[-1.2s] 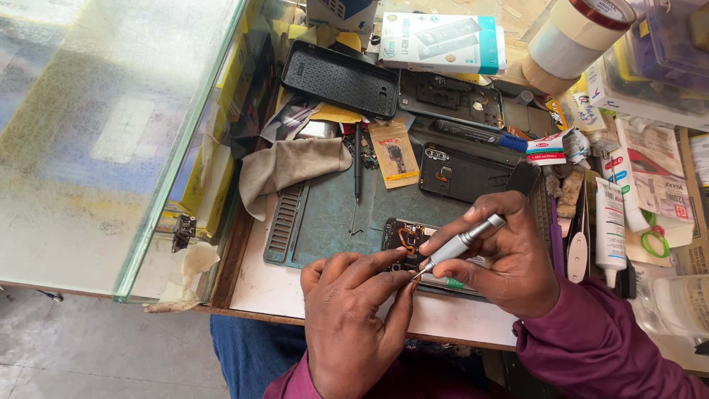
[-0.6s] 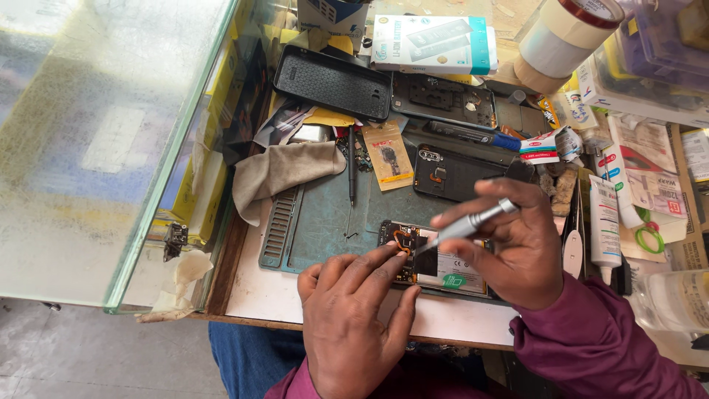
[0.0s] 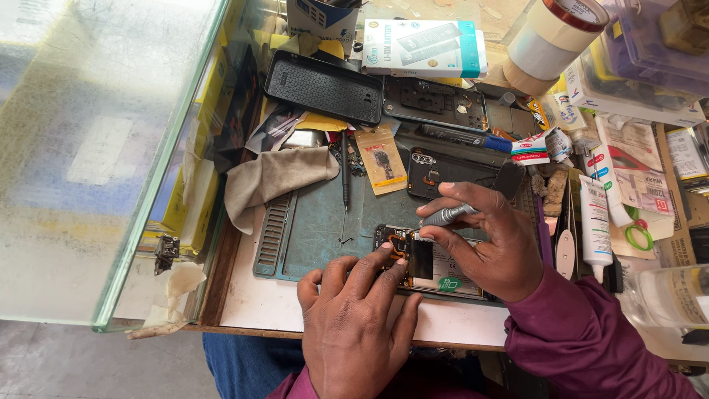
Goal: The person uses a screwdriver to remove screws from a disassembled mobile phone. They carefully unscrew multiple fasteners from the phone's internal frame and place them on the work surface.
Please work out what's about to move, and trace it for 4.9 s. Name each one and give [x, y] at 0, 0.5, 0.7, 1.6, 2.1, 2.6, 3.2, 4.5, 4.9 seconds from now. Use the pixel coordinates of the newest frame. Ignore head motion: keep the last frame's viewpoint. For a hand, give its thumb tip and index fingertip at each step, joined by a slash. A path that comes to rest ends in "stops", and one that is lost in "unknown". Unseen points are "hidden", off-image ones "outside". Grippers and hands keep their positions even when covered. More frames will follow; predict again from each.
silver precision screwdriver: [445, 216] [441, 209] [444, 209] [437, 212] [440, 210] [436, 213] [538, 166] [448, 244] [446, 245]
left hand: [414, 303]/[398, 265] [413, 304]/[397, 265] [412, 303]/[395, 266] [411, 302]/[395, 266] [411, 303]/[395, 265] [408, 305]/[392, 265] [401, 308]/[388, 268] [404, 295]/[399, 286] [400, 294]/[395, 283]
right hand: [428, 234]/[445, 183] [430, 232]/[436, 179] [429, 231]/[438, 176] [426, 229]/[437, 171] [434, 222]/[440, 174] [433, 229]/[448, 178] [522, 172]/[547, 124] [440, 267]/[453, 214] [444, 265]/[461, 219]

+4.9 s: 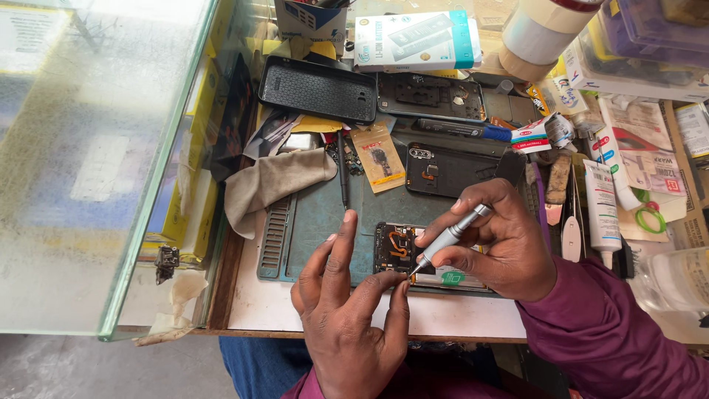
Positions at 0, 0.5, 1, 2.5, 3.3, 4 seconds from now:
silver precision screwdriver: [448, 237] [444, 241] [452, 195] [401, 204] [400, 197] [399, 204]
left hand: [404, 288]/[398, 278] [399, 289]/[395, 278] [411, 292]/[389, 254] stops
right hand: [446, 258]/[461, 210] [444, 262]/[463, 218] [441, 221]/[456, 162] [396, 222]/[389, 174] [392, 223]/[389, 164] [388, 226]/[388, 171]

